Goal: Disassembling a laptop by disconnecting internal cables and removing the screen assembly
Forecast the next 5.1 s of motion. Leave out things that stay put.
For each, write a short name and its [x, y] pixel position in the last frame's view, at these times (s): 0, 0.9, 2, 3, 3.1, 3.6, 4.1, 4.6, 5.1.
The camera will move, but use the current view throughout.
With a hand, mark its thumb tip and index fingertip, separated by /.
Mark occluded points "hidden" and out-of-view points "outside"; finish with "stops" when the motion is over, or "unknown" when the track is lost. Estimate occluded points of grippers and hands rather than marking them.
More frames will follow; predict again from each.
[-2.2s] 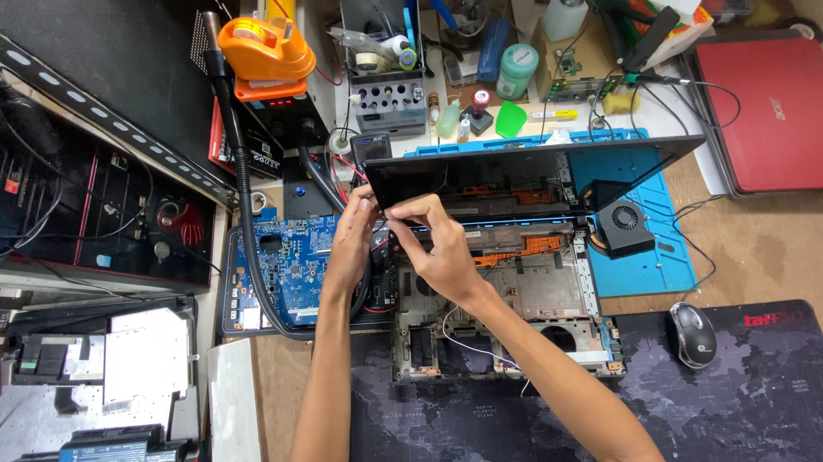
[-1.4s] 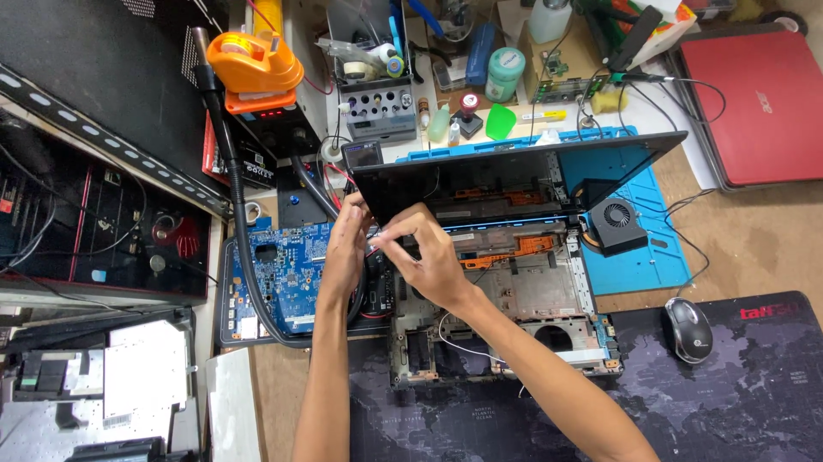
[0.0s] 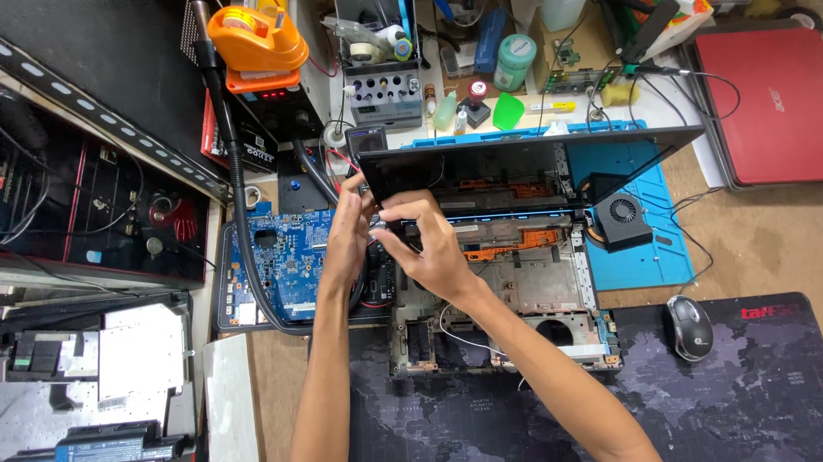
black Acer laptop screen assembly: [514, 171] [521, 175] [525, 197] [521, 258] [522, 259] [521, 258] [529, 237] [509, 188] [504, 182]
blue-handled screwdriver: hidden [463, 196] [499, 214] [512, 320] [513, 324] [513, 319] [509, 259] [490, 276] [477, 326]
left hand: [352, 198]/[372, 171] [348, 227]/[374, 232] [376, 242]/[375, 252] [477, 154]/[470, 153] [476, 144]/[468, 153] [474, 138]/[471, 149] [403, 163]/[432, 178] [357, 209]/[382, 195] [363, 196]/[376, 172]
right hand: [379, 233]/[387, 218] [471, 196]/[494, 181] [466, 225]/[503, 159] [488, 318]/[488, 291] [490, 321]/[488, 291] [488, 315]/[487, 288] [471, 268]/[485, 243] [462, 272]/[461, 244] [472, 335]/[464, 320]

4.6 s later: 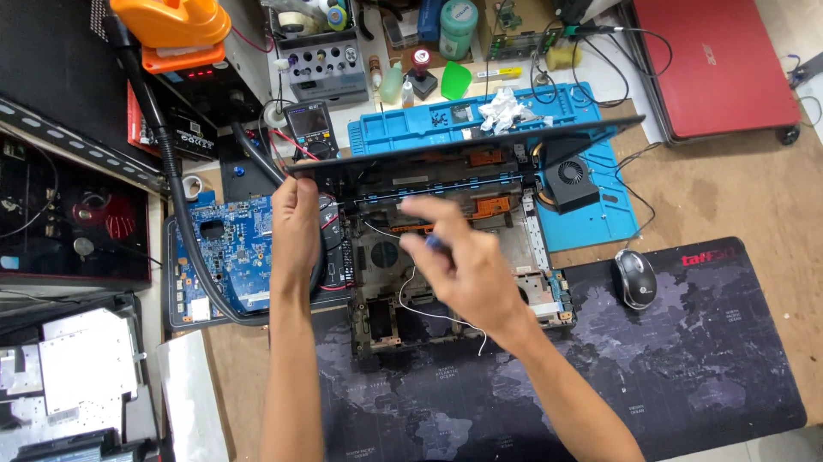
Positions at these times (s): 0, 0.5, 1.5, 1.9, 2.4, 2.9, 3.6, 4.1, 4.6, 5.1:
black Acer laptop screen assembly: [457, 157] [452, 151] [456, 147] [456, 150] [458, 151] [462, 151] [467, 154] [466, 158] [471, 164] [476, 210]
blue-handled screwdriver: [436, 244] [437, 297] [431, 304] [431, 304] [431, 304] [431, 303] [452, 283] [616, 209] [620, 188] [626, 223]
left hand: [302, 189]/[329, 173] [308, 176]/[321, 150] [309, 163]/[305, 125] [312, 172]/[310, 133] [312, 179]/[314, 145] [314, 181]/[318, 151] [314, 184]/[322, 157] [316, 186]/[338, 180] [319, 195]/[337, 165] [343, 232]/[342, 225]
right hand: [409, 243]/[404, 214] [432, 307]/[424, 293] [429, 315]/[424, 298] [427, 318]/[423, 300] [427, 316]/[425, 300] [429, 316]/[425, 300] [437, 299]/[431, 287] [584, 171]/[605, 169] [594, 157]/[600, 172] [607, 192]/[603, 183]

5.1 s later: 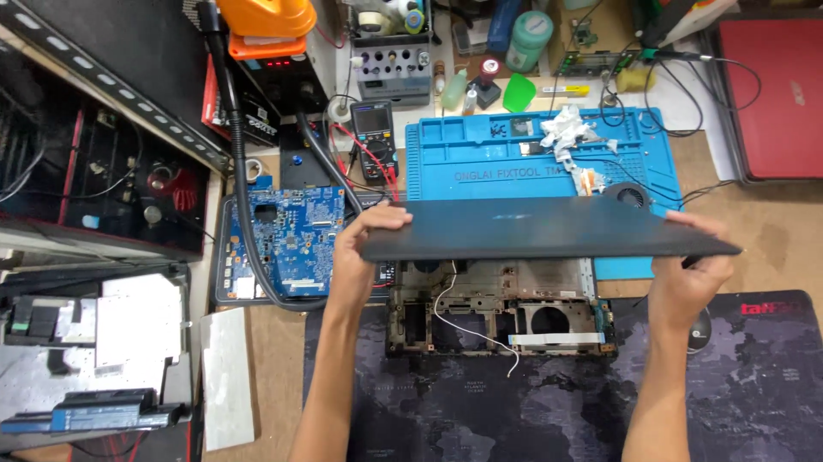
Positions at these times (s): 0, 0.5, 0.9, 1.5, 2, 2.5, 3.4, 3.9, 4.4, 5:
black Acer laptop screen assembly: [534, 227] [528, 246] [529, 245] [528, 245] [529, 243] [530, 238] [534, 203] [512, 231] [491, 273] [490, 277]
blue-handled screwdriver: [692, 261] [707, 262] [706, 262] [707, 261] [710, 260] [707, 249] [730, 244] [726, 255] [643, 265] [631, 266]
left hand: [399, 232]/[399, 225] [397, 251]/[396, 242] [399, 251]/[395, 239] [399, 251]/[396, 239] [394, 249]/[396, 240] [396, 249]/[397, 234] [363, 208]/[363, 212] [368, 234]/[376, 232] [388, 266]/[381, 253] [397, 273]/[375, 254]
right hand: [674, 226]/[672, 216] [668, 245]/[673, 234] [667, 246]/[670, 234] [695, 249]/[669, 234] [666, 246]/[672, 232] [650, 243]/[666, 222] [684, 210]/[698, 221] [668, 235]/[678, 230] [599, 261]/[607, 252] [590, 264]/[599, 258]

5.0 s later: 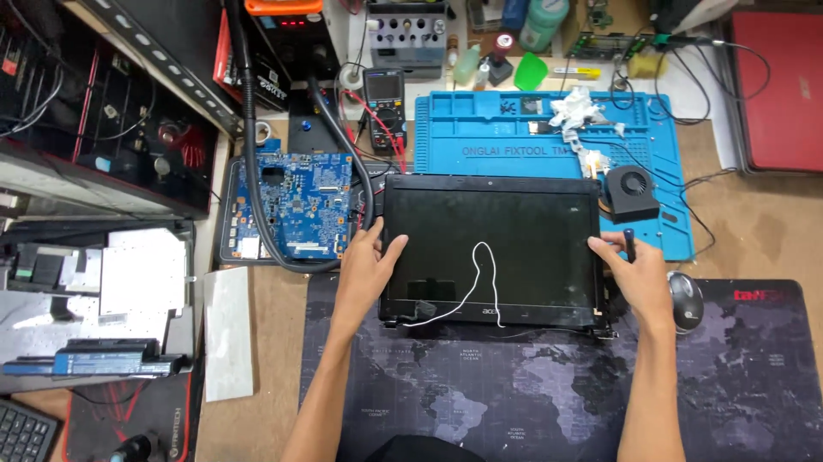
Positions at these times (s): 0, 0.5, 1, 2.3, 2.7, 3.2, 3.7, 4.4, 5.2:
black Acer laptop screen assembly: [491, 250] [491, 252] [488, 250] [475, 251] [481, 249] [483, 247] [486, 248] [492, 251] [495, 249]
blue-handled screwdriver: [630, 246] [629, 246] [662, 209] [454, 83] [382, 55] hidden hidden hidden hidden
left hand: [401, 240]/[380, 221] [392, 233]/[387, 211] [398, 238]/[394, 204] [391, 239]/[400, 218] [391, 238]/[400, 217] [393, 236]/[403, 217] [392, 236]/[404, 215] [399, 243]/[401, 218] [410, 268]/[402, 237]
right hand: [590, 243]/[599, 238] [601, 236]/[600, 243] [657, 203]/[656, 213] [456, 79]/[489, 70] [390, 65]/[402, 64] [380, 64]/[378, 61] [414, 113]/[406, 102] [592, 272]/[608, 256] [585, 269]/[603, 256]

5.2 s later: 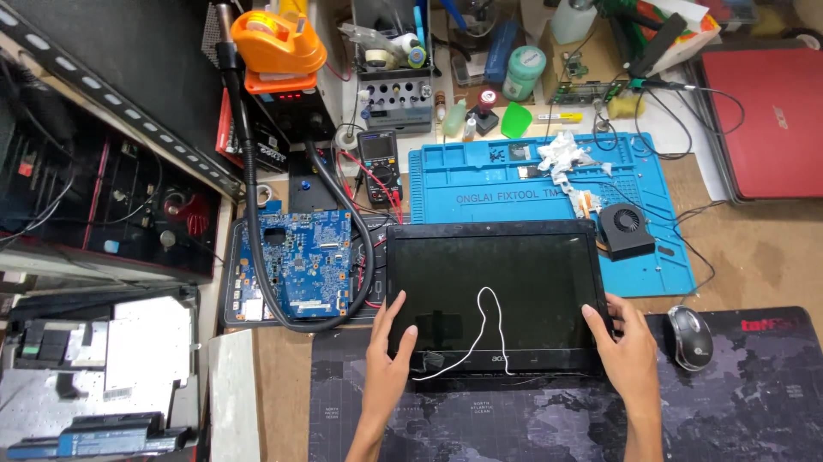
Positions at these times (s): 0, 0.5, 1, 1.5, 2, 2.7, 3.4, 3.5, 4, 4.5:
black Acer laptop screen assembly: [496, 298] [494, 298] [493, 298] [494, 300] [493, 305] [496, 326] [491, 322] [489, 323] [473, 304] [487, 303]
laptop bottom chassis: hidden hidden hidden hidden hidden [513, 409] [612, 350] [617, 344] [625, 315] [699, 313]
left hand: [413, 325]/[404, 292] [418, 326]/[407, 292] [413, 318]/[404, 286] [408, 318]/[389, 284] [392, 307]/[384, 288] [390, 312]/[386, 311] [382, 300]/[379, 281] [377, 304]/[379, 285] [352, 308]/[367, 300] [382, 301]/[393, 290]
right hand: [589, 312]/[605, 295] [590, 311]/[603, 296] [591, 311]/[604, 296] [590, 312]/[603, 299] [602, 312]/[599, 303] [606, 332]/[601, 333] [619, 329]/[618, 326] [620, 331]/[611, 323] [660, 336]/[651, 319] [758, 407]/[757, 413]

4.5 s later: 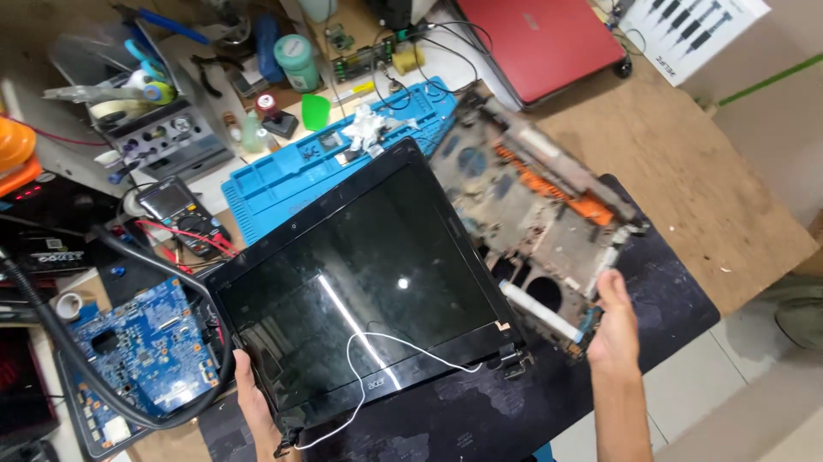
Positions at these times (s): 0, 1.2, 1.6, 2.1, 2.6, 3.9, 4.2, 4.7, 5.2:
black Acer laptop screen assembly: [360, 298] [350, 299] [353, 301] [345, 301] [330, 289] [348, 357] [352, 348] [368, 338] [355, 320]
laptop bottom chassis: [534, 218] [629, 183] [615, 181] [579, 201] stops
left hand: [243, 354]/[262, 333] [243, 354]/[255, 335] [241, 356]/[246, 350] [237, 355]/[244, 347] [226, 373]/[239, 352] [314, 395]/[319, 374] [321, 386]/[323, 366] [349, 385]/[350, 359] [371, 365]/[368, 345]
right hand: [603, 273]/[604, 278] [695, 232]/[694, 225] [683, 231]/[679, 231] [559, 274]/[578, 258] [391, 323]/[437, 305] [399, 336]/[385, 283] [395, 304]/[415, 296] [392, 244]/[416, 248] [364, 263]/[372, 263]

